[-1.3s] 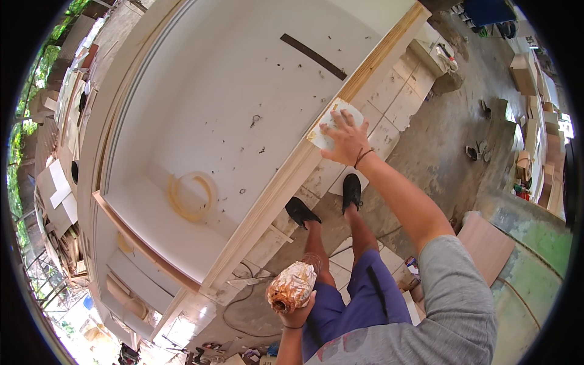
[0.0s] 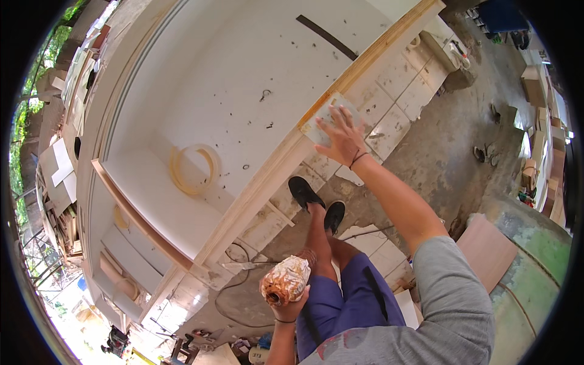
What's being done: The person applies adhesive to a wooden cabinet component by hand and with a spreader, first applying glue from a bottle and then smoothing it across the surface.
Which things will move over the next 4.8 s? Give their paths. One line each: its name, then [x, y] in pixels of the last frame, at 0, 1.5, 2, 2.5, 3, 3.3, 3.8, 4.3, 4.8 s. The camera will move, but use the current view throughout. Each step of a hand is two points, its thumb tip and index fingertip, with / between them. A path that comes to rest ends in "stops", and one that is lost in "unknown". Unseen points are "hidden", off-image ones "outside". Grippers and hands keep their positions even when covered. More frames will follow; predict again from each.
white plastic glue spreader: [330, 120] [306, 137] [312, 134] [324, 143] [294, 158] [300, 165] [296, 156] [306, 160] [283, 175]
wrapped plastic bottle of amber glue: [287, 279] [286, 293] [276, 301] [269, 302] [264, 303] [255, 305] [256, 304] [254, 303] [250, 306]
left hand: [307, 289]/[287, 274] [308, 302]/[289, 289] [296, 310]/[273, 296] [289, 311]/[266, 297] [282, 314]/[259, 298] [275, 314]/[252, 298] [275, 313]/[249, 299] [272, 313]/[246, 299] [270, 315]/[241, 300]
right hand: [318, 147]/[318, 120] [295, 164]/[293, 134] [300, 160]/[301, 134] [311, 169]/[313, 144] [284, 185]/[282, 159] [288, 189]/[287, 164] [286, 182]/[287, 156] [294, 187]/[296, 160] [275, 200]/[272, 177]

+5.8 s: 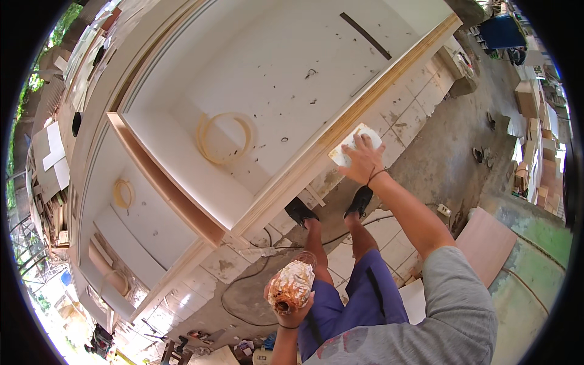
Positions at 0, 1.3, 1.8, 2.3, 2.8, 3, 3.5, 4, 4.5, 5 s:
white plastic glue spreader: [355, 146] [337, 167] [399, 267] [415, 332] outside outside outside outside outside outside
wrapped plastic bottle of amber glue: [291, 286] [281, 286] [266, 324] outside outside outside outside outside outside outside
left hand: [313, 294]/[286, 277] [302, 294]/[275, 279] [272, 345]/[224, 314] outside outside outside outside outside outside outside/[209, 352]
right hand: [341, 170]/[343, 146] [324, 191]/[326, 167] [437, 254]/[398, 250] [417, 340]/[416, 329] outside outside outside outside outside outside

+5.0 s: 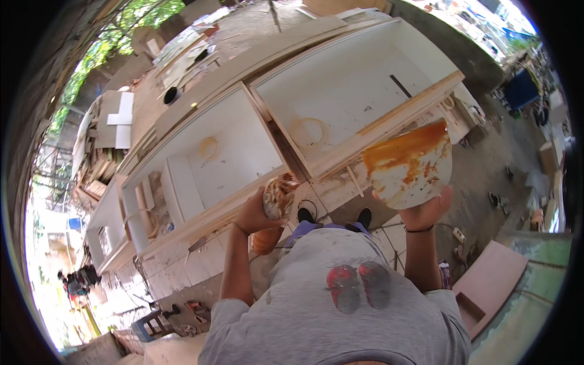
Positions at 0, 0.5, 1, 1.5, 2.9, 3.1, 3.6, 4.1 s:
white plastic glue spreader: [409, 164] [383, 194] [356, 155] [358, 152] [362, 154] [346, 157] stops
wrapped plastic bottle of amber glue: [275, 208] [278, 201] [296, 222] [302, 233] [299, 231] [297, 234] stops
left hand: [285, 224]/[277, 188] [284, 222]/[276, 186] [304, 235]/[291, 211] [312, 244]/[295, 221] [310, 243]/[292, 221] [308, 247]/[287, 225] [306, 251]/[285, 229] [305, 249]/[285, 229]
right hand: [443, 185]/[419, 153] [420, 203]/[392, 174] [350, 168]/[355, 151] [352, 166]/[353, 150] [358, 169]/[358, 155] [342, 173]/[343, 157] stops

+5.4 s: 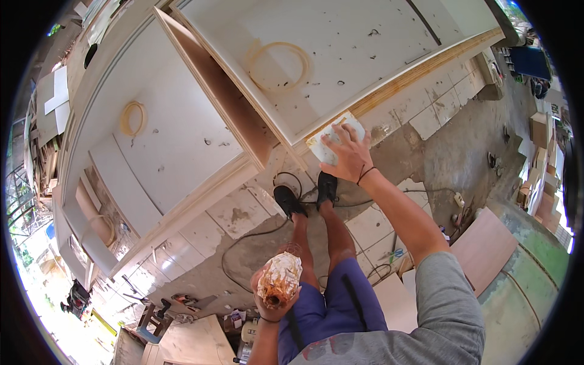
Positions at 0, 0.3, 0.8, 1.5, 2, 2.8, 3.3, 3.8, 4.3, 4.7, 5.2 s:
white plastic glue spreader: [335, 139] [339, 143] [325, 145] [325, 147] [332, 154] [392, 110] [389, 103] [354, 162] [260, 187] [263, 161] [264, 162]
wrapped plastic bottle of amber glue: [281, 278] [279, 278] [278, 281] [277, 282] [277, 282] [280, 278] [303, 276] [296, 291] [247, 315] [230, 303] [224, 298]
right hand: [324, 166]/[325, 139] [329, 170]/[330, 143] [315, 171]/[314, 145] [315, 172]/[316, 147] [319, 179]/[320, 154] [380, 133]/[382, 109] [381, 128]/[380, 104] [392, 148]/[347, 139] [257, 207]/[259, 177] [255, 186]/[253, 159] [255, 188]/[255, 160]

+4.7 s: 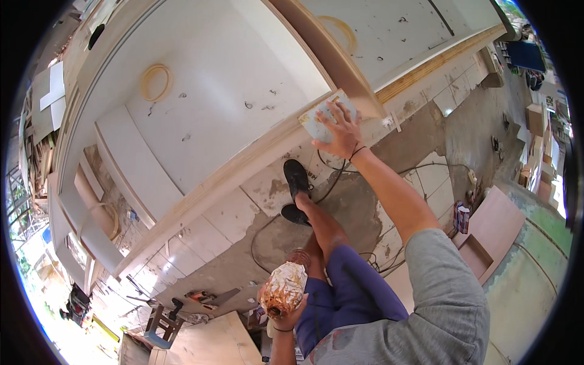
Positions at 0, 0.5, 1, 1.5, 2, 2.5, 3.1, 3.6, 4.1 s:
white plastic glue spreader: [328, 117] [333, 116] [331, 118] [332, 116] [336, 122] [340, 129] [309, 136] [314, 136] [288, 151]
wrapped plastic bottle of amber glue: [286, 287] [278, 281] [266, 280] [264, 280] [259, 280] [258, 280] [252, 285] [250, 283] [244, 289]
left hand: [307, 298]/[275, 283] [299, 295]/[273, 275] [288, 294]/[253, 273] [283, 294]/[251, 272] [280, 294]/[247, 272] [279, 293]/[249, 272] [274, 297]/[238, 277] [271, 295]/[235, 276] [265, 299]/[227, 281]
right hand: [317, 144]/[319, 114] [322, 144]/[324, 114] [320, 145]/[322, 116] [321, 143]/[323, 114] [325, 148]/[327, 121] [328, 157]/[331, 129] [297, 163]/[298, 135] [302, 164]/[306, 135] [279, 178]/[278, 149]

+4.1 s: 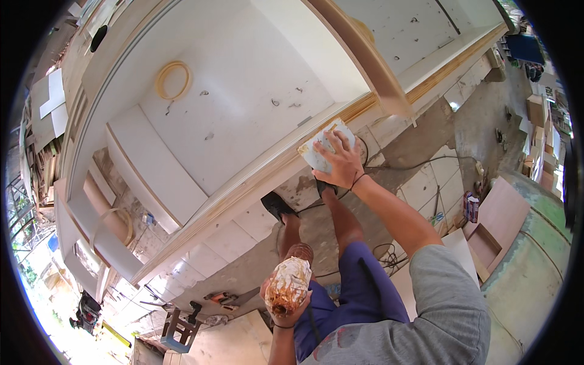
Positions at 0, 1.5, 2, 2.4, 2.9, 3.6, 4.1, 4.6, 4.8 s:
white plastic glue spreader: [326, 146] [322, 159] [311, 162] [316, 162] [352, 243] outside outside outside outside
wrapped plastic bottle of amber glue: [289, 284] [277, 289] [269, 293] [263, 294] [217, 314] outside outside outside outside
left hand: [309, 292]/[274, 278] [299, 296]/[261, 285] [290, 300]/[250, 289] [285, 301]/[248, 289] [247, 322]/[200, 311] outside outside outside outside
right hand: [317, 172]/[316, 144] [313, 185]/[313, 158] [300, 184]/[300, 158] [306, 185]/[308, 160] [372, 235]/[339, 225] [454, 358]/[416, 362] outside outside outside

